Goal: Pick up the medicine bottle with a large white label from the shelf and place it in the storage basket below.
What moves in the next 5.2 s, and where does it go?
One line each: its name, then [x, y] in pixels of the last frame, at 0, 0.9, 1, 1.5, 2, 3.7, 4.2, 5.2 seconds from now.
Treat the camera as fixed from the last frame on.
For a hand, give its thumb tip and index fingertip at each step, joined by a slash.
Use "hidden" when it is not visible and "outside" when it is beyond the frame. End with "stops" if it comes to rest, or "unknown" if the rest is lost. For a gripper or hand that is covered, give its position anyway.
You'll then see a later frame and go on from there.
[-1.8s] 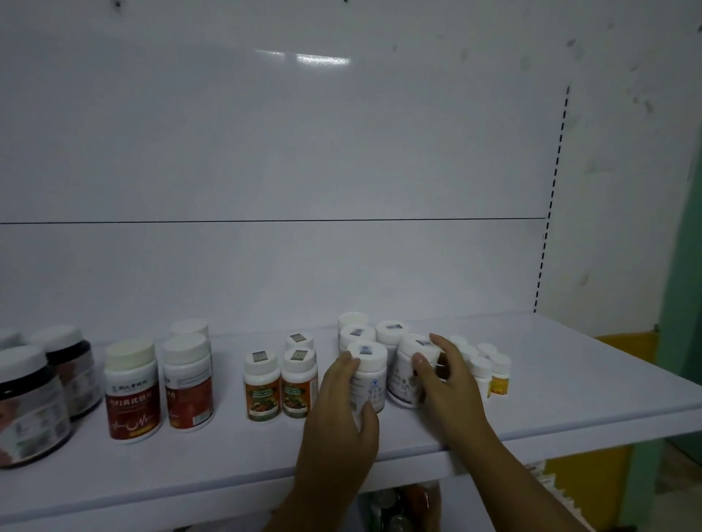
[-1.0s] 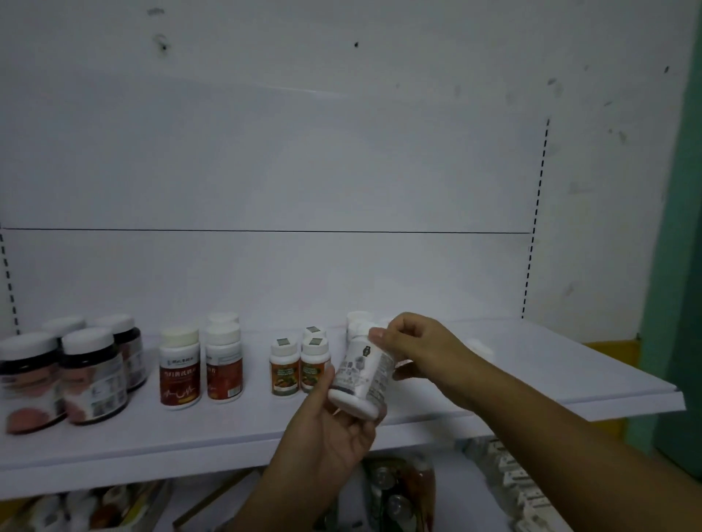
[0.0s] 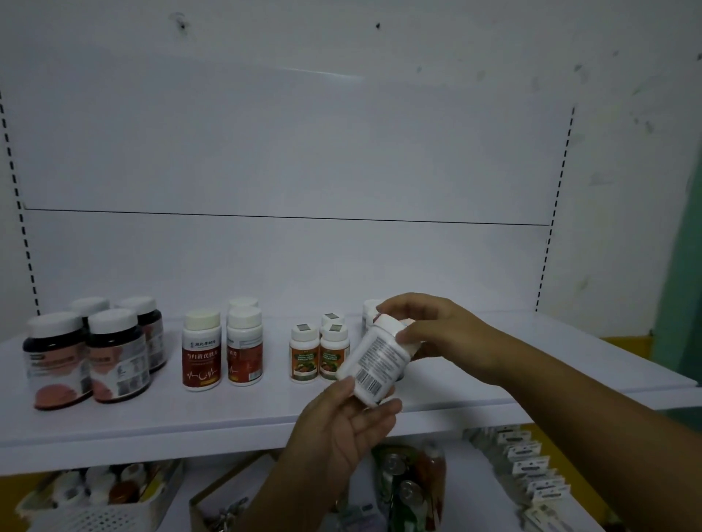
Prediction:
white bottle with large white label: [376, 360] [370, 357] [371, 356] [362, 357] [409, 344] stops
white bottle with large white label: [408, 316] [408, 316] [408, 316] [408, 316] [408, 316] [396, 299] [367, 326] [358, 328]
left hand: [356, 381]/[377, 369] [372, 386]/[348, 349] [376, 388]/[347, 350] [380, 377]/[339, 340] [408, 397]/[372, 333] [403, 318]/[362, 294] [342, 327]/[365, 324] [359, 346]/[341, 320]
right hand: [390, 323]/[376, 315] [386, 331]/[373, 324] [378, 324]/[371, 322] [370, 311]/[366, 346] [409, 322]/[411, 307] [403, 256]/[408, 263] [364, 278]/[375, 297] [370, 302]/[358, 291]

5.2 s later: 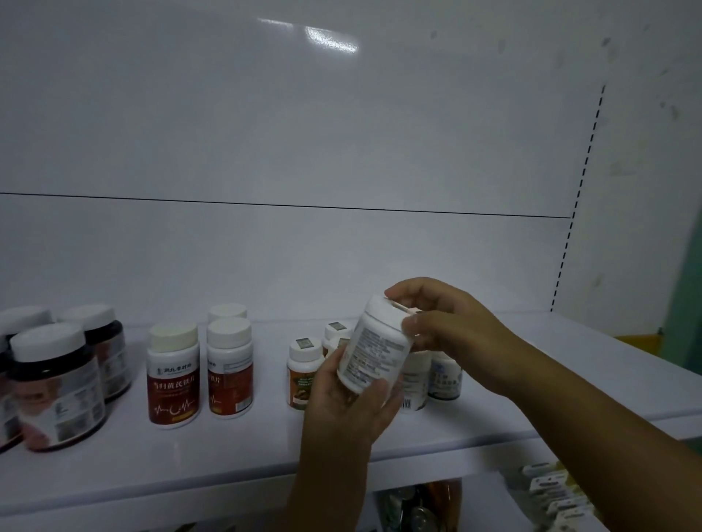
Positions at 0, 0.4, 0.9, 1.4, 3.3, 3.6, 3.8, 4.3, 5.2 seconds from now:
white bottle with large white label: [376, 347] [394, 360] [389, 370] [403, 352] [430, 328] stops
white bottle with large white label: hidden hidden hidden hidden hidden hidden [420, 344] [435, 348] [427, 355]
left hand: [387, 380]/[358, 340] [405, 400]/[369, 354] [432, 423]/[378, 369] [438, 389]/[387, 348] unknown
right hand: [399, 319]/[382, 303] [418, 367]/[413, 327] [379, 379]/[392, 330] [433, 325]/[420, 322] unknown

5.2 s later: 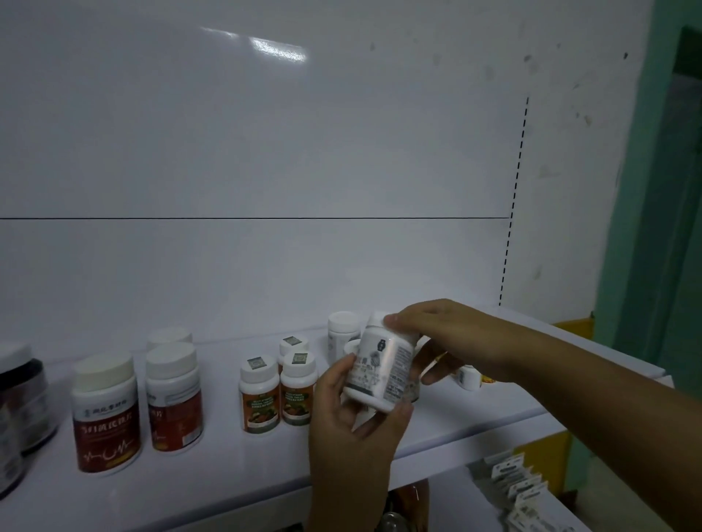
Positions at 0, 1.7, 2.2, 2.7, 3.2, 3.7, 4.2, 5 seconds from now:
white bottle with large white label: [381, 363] [352, 319] [353, 334] [350, 340] stops
white bottle with large white label: [343, 332] [343, 332] [343, 332] [331, 294] [398, 282] [378, 353] outside outside
left hand: [409, 409]/[361, 357] [411, 371]/[326, 328] unknown
right hand: [383, 313]/[380, 338] [348, 302]/[352, 293] [344, 314]/[347, 310] [329, 282]/[342, 273] [397, 227]/[407, 256] [398, 330]/[382, 309] outside/[602, 514] outside

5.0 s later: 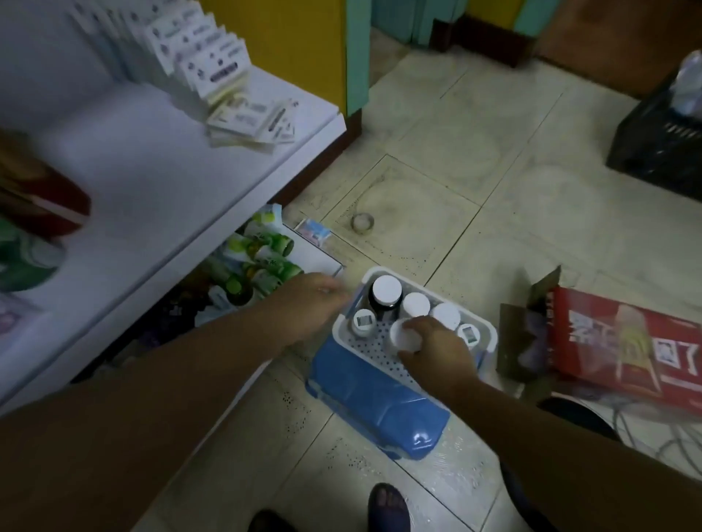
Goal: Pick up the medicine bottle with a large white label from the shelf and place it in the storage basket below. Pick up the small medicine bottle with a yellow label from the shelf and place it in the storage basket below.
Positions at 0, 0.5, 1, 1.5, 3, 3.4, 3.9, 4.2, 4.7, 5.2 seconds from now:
white bottle with large white label: [405, 336] [390, 337] hidden hidden hidden hidden hidden hidden hidden hidden
left hand: [349, 289]/[349, 287] [334, 310]/[316, 271] unknown
right hand: [401, 347]/[402, 322] [399, 348]/[386, 312] unknown

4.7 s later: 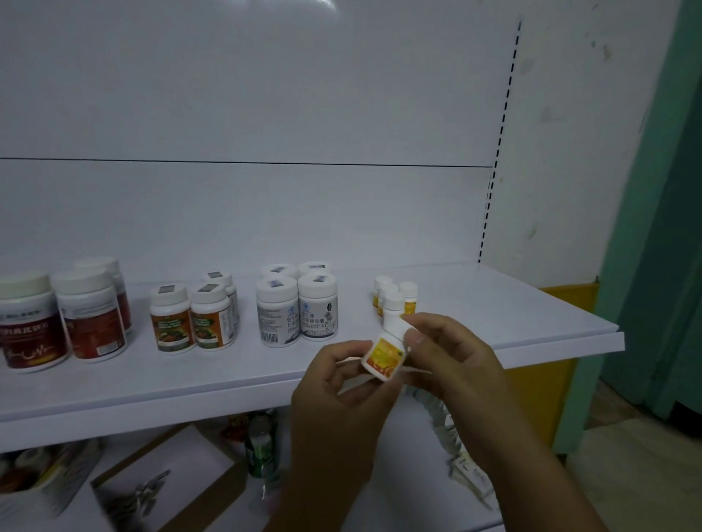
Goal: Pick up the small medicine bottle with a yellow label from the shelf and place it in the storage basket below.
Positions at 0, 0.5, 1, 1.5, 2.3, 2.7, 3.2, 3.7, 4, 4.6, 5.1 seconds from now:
small bottle with yellow label: [388, 350] [424, 306] [417, 310] stops
small bottle with yellow label: [393, 309] [393, 309] [395, 310] [395, 313] [411, 302] [397, 304] [397, 309] stops
left hand: [407, 380]/[380, 348] [393, 329]/[393, 296] [406, 306]/[404, 290] [401, 304]/[397, 290] [401, 287]/[401, 275] [395, 288]/[398, 269] [387, 296]/[392, 280] [401, 311]/[395, 288] [397, 321]/[389, 294] [399, 315]/[383, 290] [402, 308]/[387, 283]
right hand: [408, 337]/[401, 320] [427, 309]/[431, 290] [415, 309]/[420, 291] [413, 310]/[433, 288] [431, 307]/[399, 309] [417, 314]/[390, 308] [414, 313]/[389, 307] [401, 334]/[410, 318] [413, 331]/[418, 314] [408, 282]/[403, 282] [413, 284]/[407, 286]

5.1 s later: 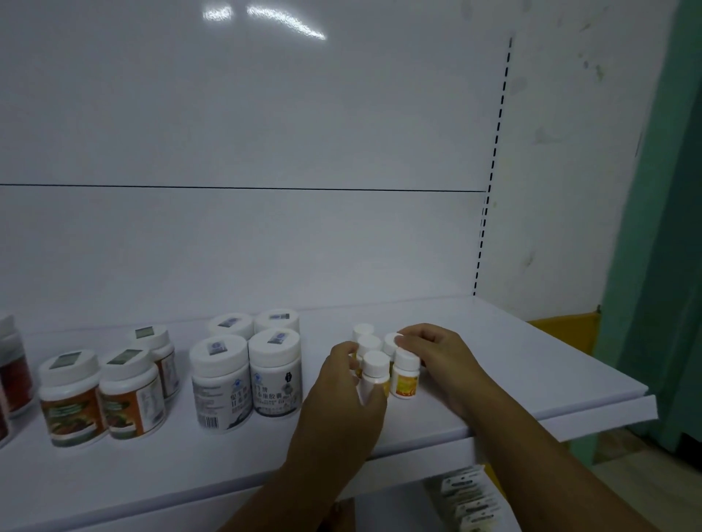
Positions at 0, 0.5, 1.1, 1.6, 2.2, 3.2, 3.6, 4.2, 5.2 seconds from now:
small bottle with yellow label: [393, 346] [394, 343] [414, 322] [381, 385] [367, 399] [422, 315] [390, 343] hidden hidden
small bottle with yellow label: [370, 346] [370, 346] [370, 346] [370, 346] [370, 346] [370, 346] [370, 346] [363, 351] [392, 380]
left hand: [383, 373]/[366, 339] [383, 378]/[366, 339] [374, 364]/[372, 354] [359, 400]/[390, 388] [357, 417]/[376, 401] [393, 374]/[360, 332] [383, 371]/[367, 345] [378, 368]/[360, 354] [365, 398]/[390, 384]
right hand: [399, 336]/[392, 337] [390, 337]/[383, 341] [423, 285]/[413, 304] [386, 336]/[376, 353] [384, 363]/[365, 358] [421, 304]/[421, 290] [391, 343]/[384, 334] [356, 339]/[359, 333] [393, 349]/[384, 344]

